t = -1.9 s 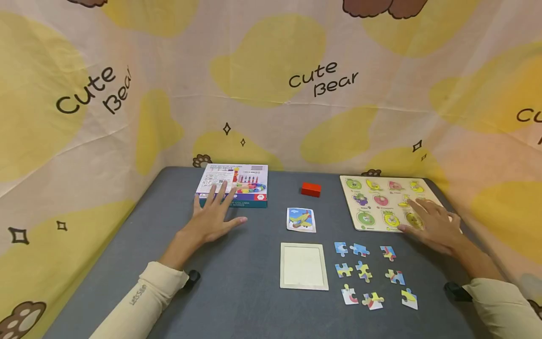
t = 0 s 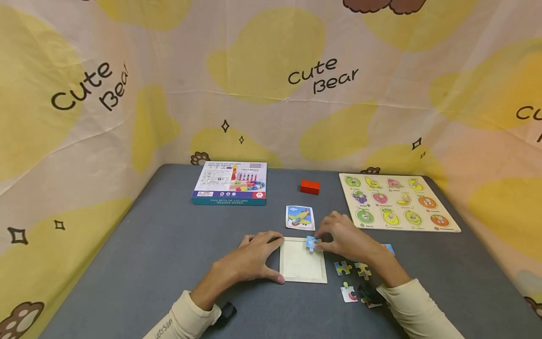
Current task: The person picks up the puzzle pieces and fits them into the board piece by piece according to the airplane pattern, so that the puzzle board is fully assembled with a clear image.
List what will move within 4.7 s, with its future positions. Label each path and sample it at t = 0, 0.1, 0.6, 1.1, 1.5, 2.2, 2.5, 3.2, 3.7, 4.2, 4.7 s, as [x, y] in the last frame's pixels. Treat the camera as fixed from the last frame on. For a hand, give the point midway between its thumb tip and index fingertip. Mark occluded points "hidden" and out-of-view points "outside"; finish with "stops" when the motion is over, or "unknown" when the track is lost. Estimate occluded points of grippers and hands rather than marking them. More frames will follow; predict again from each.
blue sky corner puzzle piece: [312, 244] [305, 245] [290, 247] stops
blue sky edge puzzle piece: [359, 247] [359, 247] [359, 247] [359, 247] [358, 247] [357, 247] [357, 246] [350, 244] [325, 242] [305, 245] [301, 246]
right hand: [313, 246] [306, 246] [292, 249] [290, 248] [301, 245] [351, 250] [356, 251] [350, 250] [325, 246] [306, 249] [300, 249]

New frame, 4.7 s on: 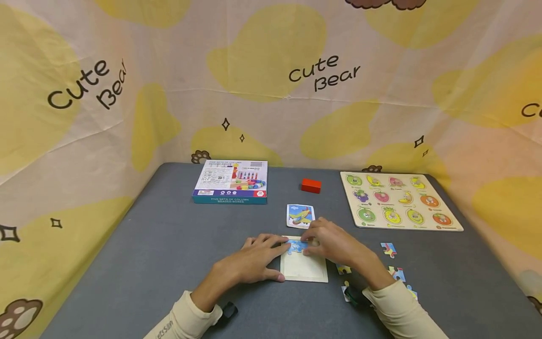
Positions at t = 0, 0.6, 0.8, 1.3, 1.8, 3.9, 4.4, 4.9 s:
right hand: [300, 249] [299, 249] [298, 249] [298, 249] [298, 251] [387, 249] [387, 253] [383, 253]

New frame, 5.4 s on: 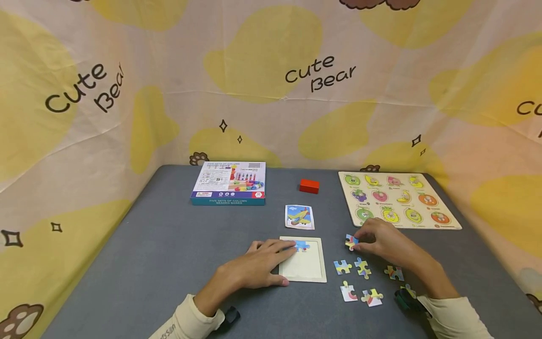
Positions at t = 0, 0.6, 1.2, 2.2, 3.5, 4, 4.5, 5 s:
corner puzzle piece with red airplane tail: [351, 242] [322, 243] [313, 247] stops
blue and yellow edge puzzle piece: [342, 266] [342, 266] [342, 266] [342, 266] [343, 267] [340, 264] [318, 258] [294, 256]
left hand: [291, 266] [291, 266] [291, 266] [300, 266] [306, 266] [288, 263] [283, 262] [281, 262]
right hand: [350, 246] [321, 246] [312, 249] [310, 248] [340, 270] [338, 269] [319, 260] [296, 259]

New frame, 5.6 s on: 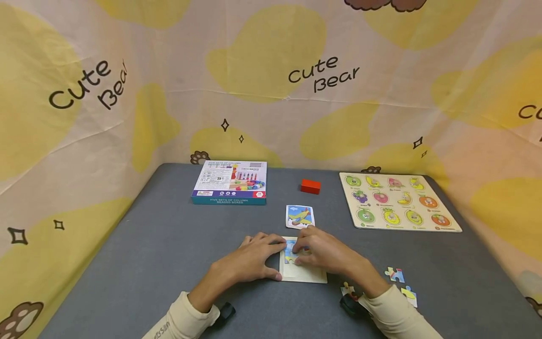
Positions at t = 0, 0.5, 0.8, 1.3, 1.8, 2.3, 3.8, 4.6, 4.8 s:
yellow fuselage center puzzle piece: hidden hidden hidden hidden hidden [363, 268] [331, 255] [303, 258] [301, 258]
right hand: [292, 259] [290, 260] [290, 261] [301, 262] [332, 263] [356, 271] [331, 260] [305, 259] [301, 259]

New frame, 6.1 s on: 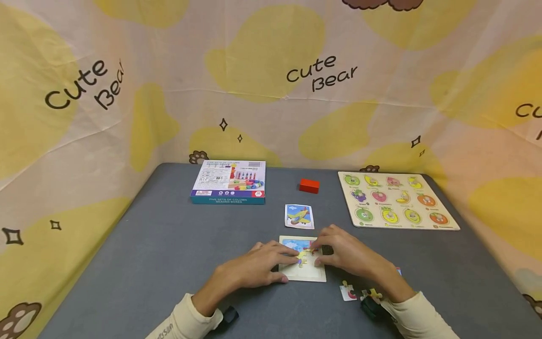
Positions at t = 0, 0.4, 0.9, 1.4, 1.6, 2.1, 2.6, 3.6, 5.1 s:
blue edge puzzle piece with wing tip: [395, 274] [395, 274] [395, 274] [393, 273] [393, 273] [392, 269] [367, 260] [313, 257] [312, 258]
right hand: [310, 258] [340, 259] [377, 266] [394, 275] [394, 276] [392, 274] [366, 265] [314, 259] [308, 260]

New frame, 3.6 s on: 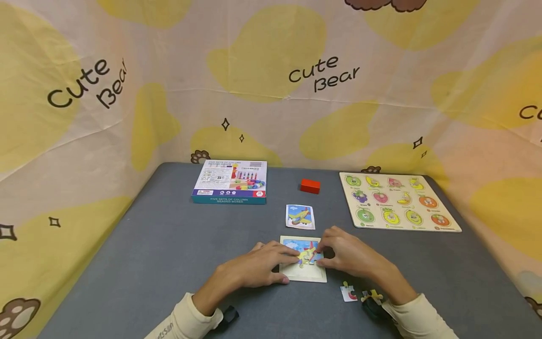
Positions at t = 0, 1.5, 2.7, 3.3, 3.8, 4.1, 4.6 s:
white and red corner puzzle piece: [349, 293] [349, 293] [349, 293] [348, 293] [346, 291] [341, 287] [315, 270]
left hand: [293, 271] [293, 271] [303, 272] [301, 271] [301, 272] [300, 271] [285, 262]
right hand: [315, 260] [308, 260] [320, 267] [346, 295] [346, 297] [341, 293] [316, 274]

